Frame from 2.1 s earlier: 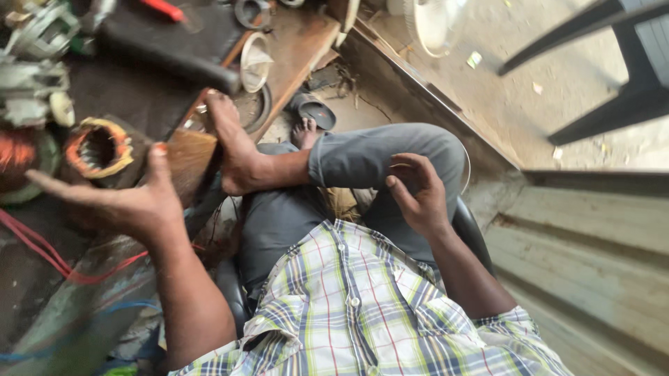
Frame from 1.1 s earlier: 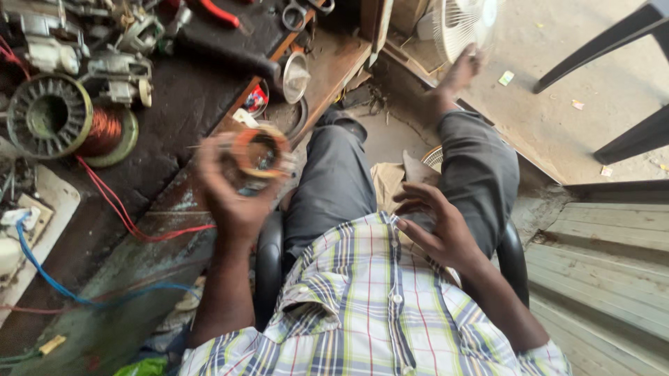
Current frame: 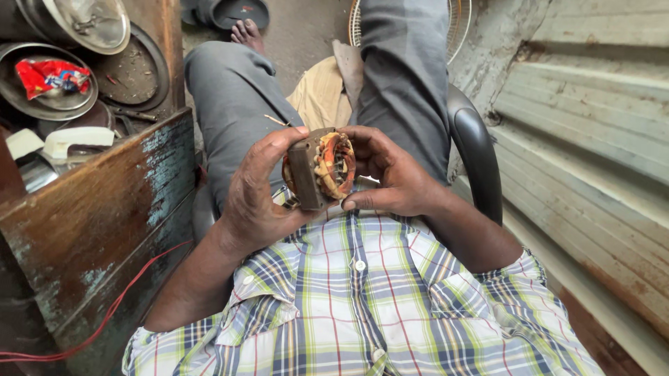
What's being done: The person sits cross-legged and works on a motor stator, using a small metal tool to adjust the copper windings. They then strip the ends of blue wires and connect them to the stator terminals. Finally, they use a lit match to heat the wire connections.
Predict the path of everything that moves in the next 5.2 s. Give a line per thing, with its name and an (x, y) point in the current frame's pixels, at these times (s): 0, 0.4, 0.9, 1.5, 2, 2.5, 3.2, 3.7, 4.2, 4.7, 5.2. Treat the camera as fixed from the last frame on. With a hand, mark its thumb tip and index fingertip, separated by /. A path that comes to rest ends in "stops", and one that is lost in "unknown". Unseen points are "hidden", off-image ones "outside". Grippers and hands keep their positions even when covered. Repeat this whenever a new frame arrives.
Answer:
motor stator with copper windings: (319, 168) (315, 172) (310, 171) (317, 174) (318, 174) (309, 168) (289, 172) (287, 170) (284, 176) (285, 176) (286, 161)
left hand: (330, 206)/(287, 138) (326, 215)/(276, 128) (310, 218)/(259, 117) (316, 217)/(293, 132) (324, 219)/(290, 121) (300, 212)/(274, 111) (236, 138)/(314, 116) (236, 145)/(308, 116) (239, 156)/(307, 120) (242, 159)/(307, 119) (239, 131)/(298, 117)
right hand: (349, 206)/(339, 133) (353, 209)/(341, 142) (354, 208)/(345, 151) (352, 199)/(345, 146) (353, 200)/(343, 148) (344, 198)/(340, 158) (329, 214)/(331, 189) (325, 212)/(326, 189) (321, 216)/(324, 193) (323, 214)/(323, 191) (329, 205)/(333, 187)

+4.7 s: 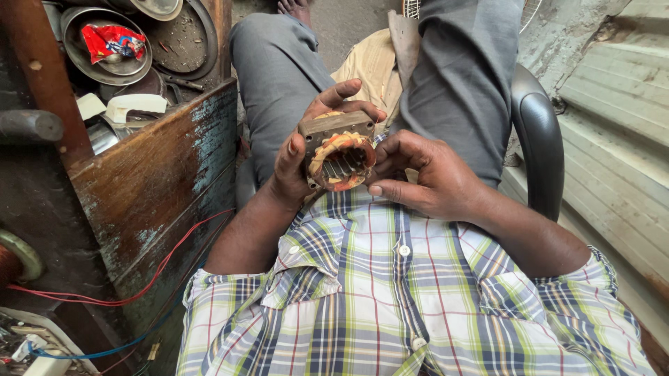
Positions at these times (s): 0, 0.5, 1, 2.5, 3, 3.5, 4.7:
motor stator with copper windings: (338, 154) (337, 136) (331, 126) (331, 125) (337, 125) (324, 145) (325, 146)
left hand: (292, 140)/(357, 85) (286, 108)/(347, 84) (281, 99)/(337, 77) (283, 98)/(336, 82) (287, 98)/(340, 80) (309, 188)/(308, 70) (334, 206)/(298, 81)
right hand: (378, 190)/(377, 164) (385, 181)/(388, 160) (371, 185)/(366, 169) (359, 165)/(345, 145) (359, 160)/(353, 142) (364, 173)/(372, 158) (365, 174)/(368, 156)

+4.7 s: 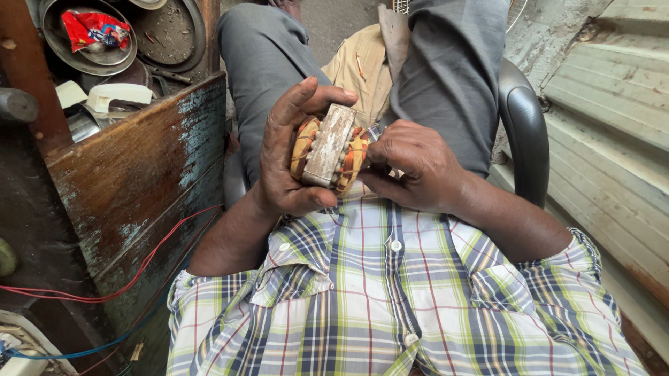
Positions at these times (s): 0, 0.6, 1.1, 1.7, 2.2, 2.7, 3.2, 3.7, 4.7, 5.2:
motor stator with copper windings: (329, 147) (330, 142) (333, 146) (334, 150) (340, 148) (333, 145) (331, 142) (327, 133) stops
left hand: (332, 208)/(308, 80) (321, 198)/(308, 73) (326, 200)/(311, 76) (329, 204)/(313, 80) (338, 202)/(315, 82) (331, 200)/(308, 77) (322, 193)/(308, 74) (303, 165)/(306, 67) (282, 122)/(320, 75) (290, 134)/(314, 74)
right hand: (360, 181)/(365, 163) (366, 182)/(390, 170) (363, 182)/(379, 166) (365, 180)/(383, 170) (369, 179)/(372, 159) (368, 177)/(377, 168) (363, 175)/(391, 156) (364, 173)/(380, 154) (361, 168)/(358, 155) (360, 168)/(370, 150)

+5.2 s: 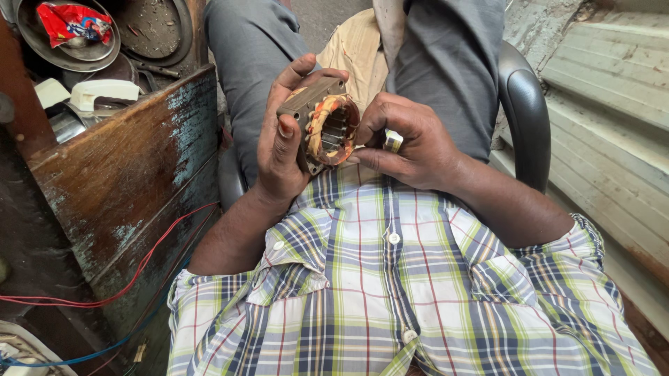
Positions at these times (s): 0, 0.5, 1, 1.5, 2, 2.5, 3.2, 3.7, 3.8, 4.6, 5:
motor stator with copper windings: (322, 124) (315, 122) (314, 116) (315, 117) (316, 119) (316, 119) (318, 118) (317, 119) (317, 119) (306, 128) (302, 130)
left hand: (284, 122)/(309, 61) (295, 141)/(295, 61) (298, 129)/(290, 61) (302, 127)/(293, 65) (304, 127)/(294, 66) (304, 128)/(295, 68) (316, 138)/(295, 70) (316, 142)/(293, 71) (317, 142)/(294, 72) (298, 161)/(278, 75) (230, 119)/(293, 87)
right hand: (354, 160)/(364, 142) (362, 148)/(370, 128) (356, 141)/(360, 129) (354, 144)/(353, 129) (354, 140)/(359, 129) (354, 139)/(360, 127) (354, 140)/(365, 131) (356, 140)/(364, 129) (355, 142)/(365, 131) (365, 148)/(378, 118) (350, 183)/(353, 143)

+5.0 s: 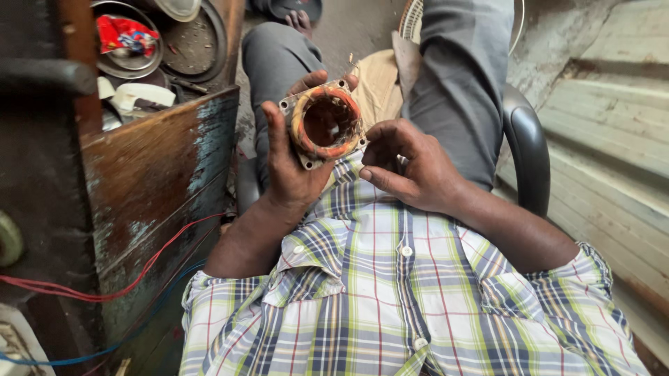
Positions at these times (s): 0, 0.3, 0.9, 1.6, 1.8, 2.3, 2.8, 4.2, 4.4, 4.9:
motor stator with copper windings: (325, 122) (324, 130) (279, 349) (146, 229) (59, 178) outside outside outside stops
left hand: (263, 109)/(320, 84) (259, 117)/(326, 94) (168, 317)/(281, 310) (66, 212)/(92, 149) outside outside outside outside outside outside
right hand: (365, 176)/(370, 139) (366, 189)/(373, 145) (337, 370)/(327, 300) (259, 290)/(72, 126) (198, 237)/outside outside (3, 62)/outside (14, 2)/outside outside outside

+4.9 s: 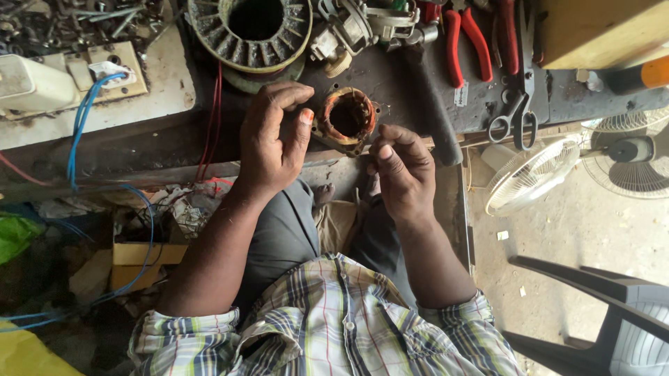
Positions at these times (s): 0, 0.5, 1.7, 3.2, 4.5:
blue twin electrical wire: (151, 217) (151, 217) (151, 217) (102, 272) (180, 224)
left hand: (308, 112)/(305, 93) (306, 108)/(303, 89) (276, 130)/(263, 110) outside (275, 274)/(274, 267)
right hand: (385, 150)/(385, 130) (381, 156)/(380, 142) (365, 173)/(372, 152) (327, 204)/(324, 185) outside/(649, 123)

